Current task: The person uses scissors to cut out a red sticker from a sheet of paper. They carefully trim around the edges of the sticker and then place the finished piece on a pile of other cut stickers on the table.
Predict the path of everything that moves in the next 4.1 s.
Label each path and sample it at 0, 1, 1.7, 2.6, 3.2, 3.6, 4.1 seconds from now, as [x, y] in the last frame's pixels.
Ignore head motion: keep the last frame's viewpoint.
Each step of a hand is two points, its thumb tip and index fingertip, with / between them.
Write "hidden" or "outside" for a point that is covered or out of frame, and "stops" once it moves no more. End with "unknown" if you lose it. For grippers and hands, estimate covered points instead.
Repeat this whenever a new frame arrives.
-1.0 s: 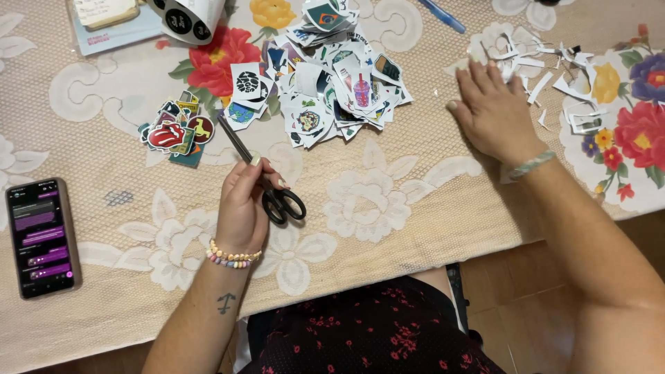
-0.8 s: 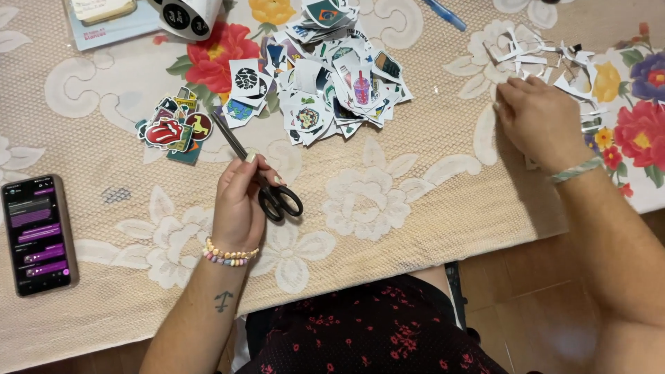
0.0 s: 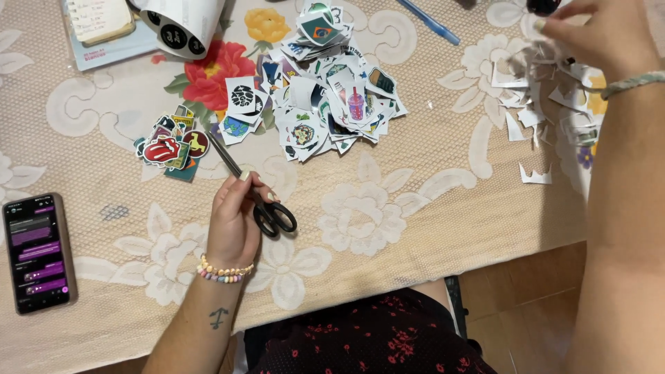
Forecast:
pile of white paper scraps: [540, 99] [553, 92] [555, 119] [540, 121] [546, 122] [549, 126] [549, 127]
right hand: [532, 23]/[546, 26] [470, 73]/[476, 42] [546, 35]/[548, 17] [499, 55]/[505, 33] [617, 69]/[601, 48] [584, 102]/[570, 95] [616, 88]/[636, 79]

